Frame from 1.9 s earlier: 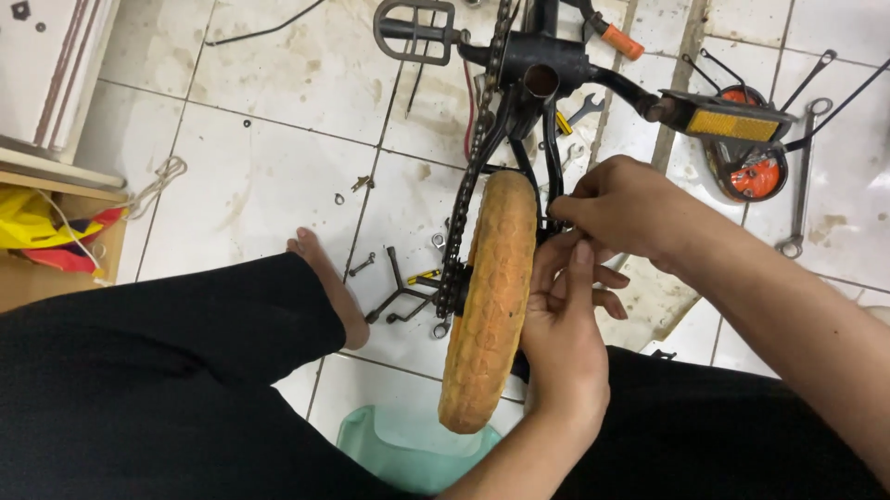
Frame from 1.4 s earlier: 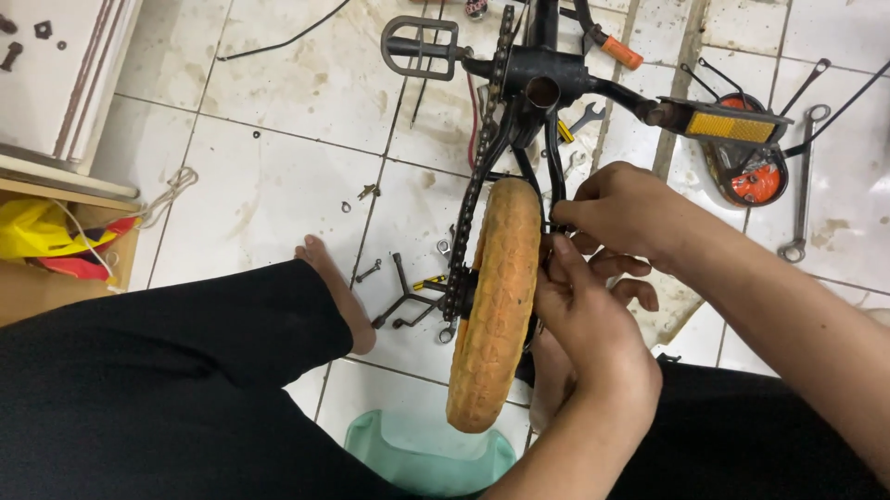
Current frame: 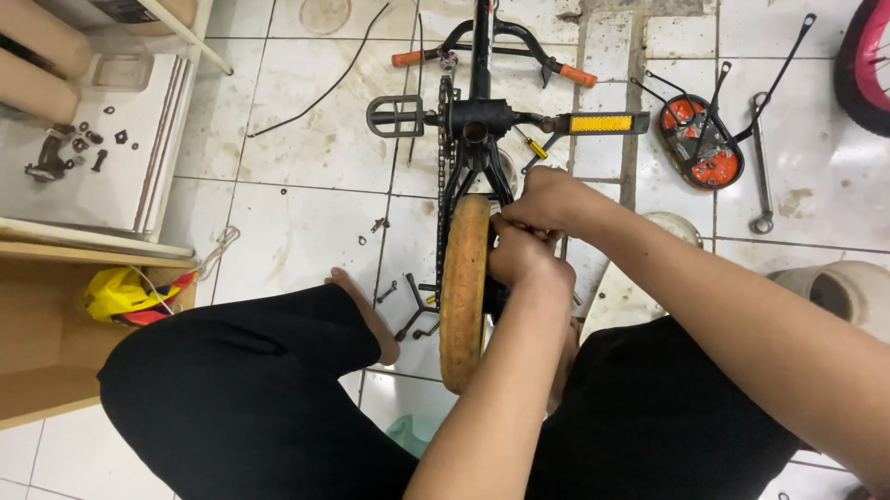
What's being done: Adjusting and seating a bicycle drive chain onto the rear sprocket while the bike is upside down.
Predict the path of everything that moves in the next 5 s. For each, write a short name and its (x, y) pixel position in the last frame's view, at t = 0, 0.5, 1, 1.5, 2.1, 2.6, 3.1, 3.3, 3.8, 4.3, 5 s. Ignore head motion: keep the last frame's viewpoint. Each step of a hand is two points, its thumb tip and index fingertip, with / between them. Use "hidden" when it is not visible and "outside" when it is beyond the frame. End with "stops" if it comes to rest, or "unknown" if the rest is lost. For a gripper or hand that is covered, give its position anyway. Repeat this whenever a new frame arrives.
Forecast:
left hand: (510, 215)/(527, 216) (506, 210)/(519, 211) (498, 204)/(508, 209) (490, 221)/(498, 228) (495, 225)/(498, 231) (499, 221)/(504, 227) (503, 226)/(510, 230) (505, 226)/(511, 230) (506, 224)/(515, 228) stops

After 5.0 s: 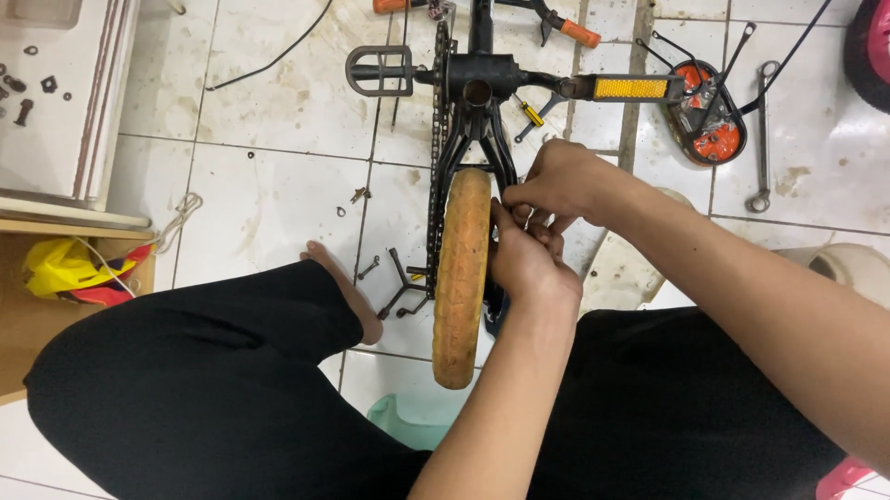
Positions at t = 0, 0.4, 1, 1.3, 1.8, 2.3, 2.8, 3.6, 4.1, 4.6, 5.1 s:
small black bicycle with orange tire: (476, 136) (477, 138) (478, 139) (480, 139) (480, 139) (480, 140) (481, 138) (482, 137) (495, 133) stops
left hand: (509, 204)/(523, 209) (504, 199)/(519, 206) (501, 193)/(520, 200) (500, 193)/(521, 200) (502, 191)/(525, 198) (505, 189)/(530, 198) (511, 192)/(539, 201) (515, 211)/(543, 224) (544, 326)/(557, 309) (528, 215)/(510, 204) (509, 204)/(503, 193)
right hand: (504, 206)/(532, 211) (505, 207)/(532, 212) (504, 205)/(530, 213) (502, 205)/(532, 212) (499, 204)/(532, 207) (503, 203)/(531, 209) (503, 205)/(531, 215) (512, 203)/(535, 214) (531, 200)/(546, 215) stops

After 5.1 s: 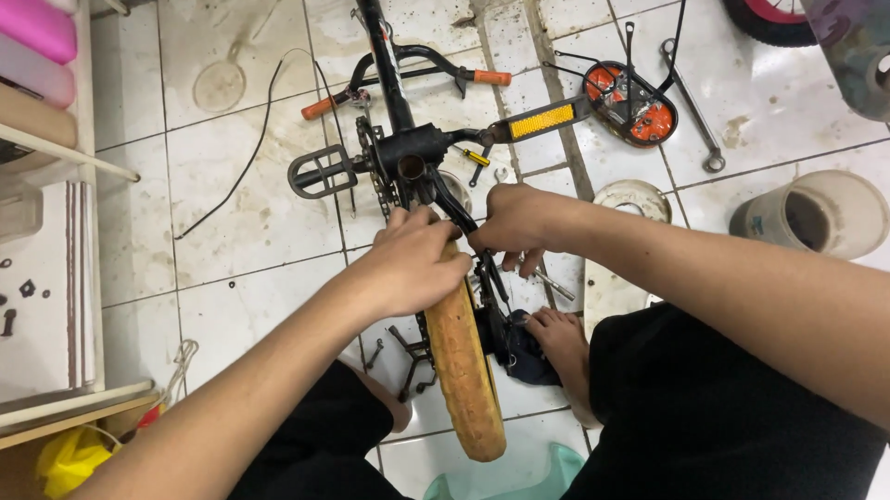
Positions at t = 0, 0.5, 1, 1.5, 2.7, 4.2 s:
left hand: (455, 262)/(451, 248) (459, 277)/(448, 265) (456, 281)/(451, 270) (472, 292)/(454, 279) (474, 286)/(455, 253) (491, 301)/(469, 274)

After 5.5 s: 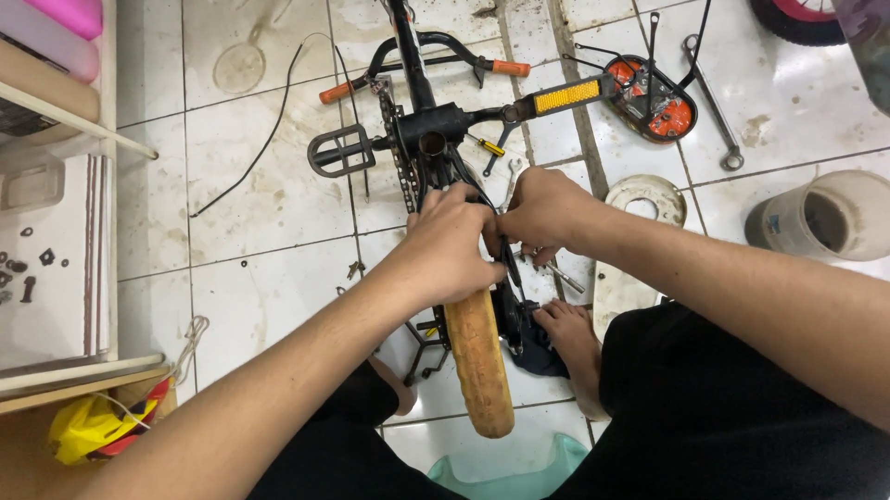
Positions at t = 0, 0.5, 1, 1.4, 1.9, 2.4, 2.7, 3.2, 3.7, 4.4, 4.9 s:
left hand: (494, 269)/(488, 254) (486, 258)/(475, 244) (477, 236)/(473, 233) (475, 236)/(480, 234) (482, 228)/(480, 231) (479, 233)/(472, 232) (481, 245)/(483, 240) (487, 246)/(483, 242) (479, 241)/(482, 241) (486, 237)/(489, 240) (479, 235)/(484, 243)
right hand: (505, 229)/(518, 240) (500, 232)/(516, 245) (500, 233)/(513, 241) (504, 228)/(506, 249) (501, 227)/(506, 250) (501, 230)/(510, 251) (513, 232)/(508, 246) (520, 259)/(508, 241) (490, 279)/(501, 238) (497, 264)/(508, 230) (493, 256)/(504, 233)

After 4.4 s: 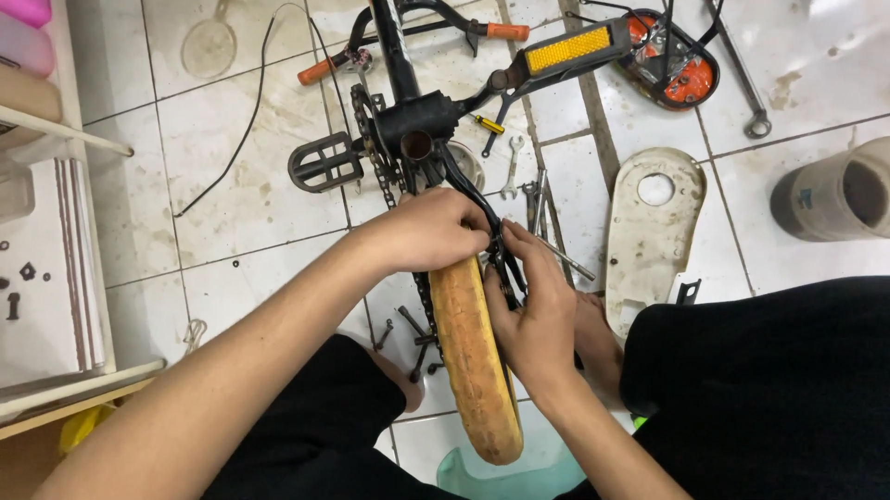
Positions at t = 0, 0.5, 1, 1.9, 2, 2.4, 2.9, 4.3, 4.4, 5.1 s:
left hand: (477, 239)/(483, 238) (469, 238)/(477, 242) (470, 243)/(481, 239) (468, 249)/(477, 241) (469, 251)/(478, 240) (471, 245)/(480, 241) (469, 246)/(482, 242) (470, 243)/(483, 242) (474, 249)/(481, 244) (459, 239)/(470, 236)

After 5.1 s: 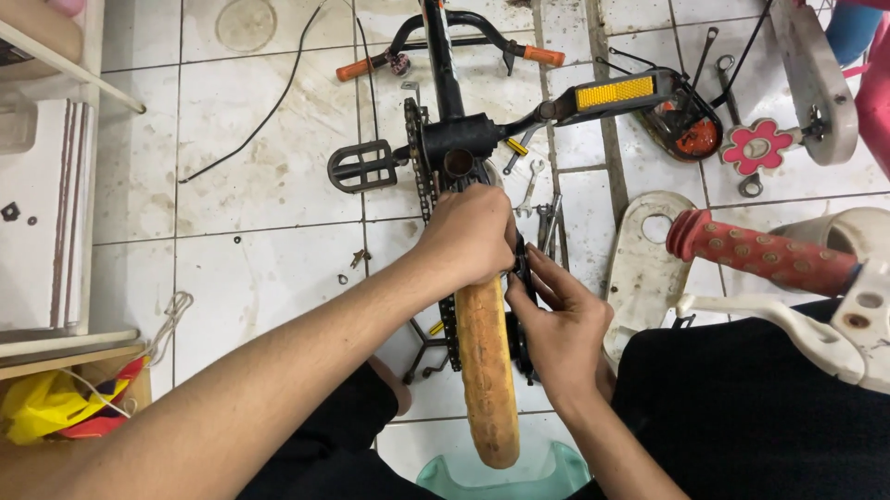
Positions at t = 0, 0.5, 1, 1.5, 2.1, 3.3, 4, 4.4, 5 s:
left hand: (495, 251)/(504, 250) (500, 272)/(492, 266) (503, 272)/(504, 261) (499, 246)/(499, 252) (503, 254)/(506, 254) (509, 262)/(507, 258) (499, 258)/(510, 260) (503, 260)/(503, 256) (500, 259)/(508, 264)

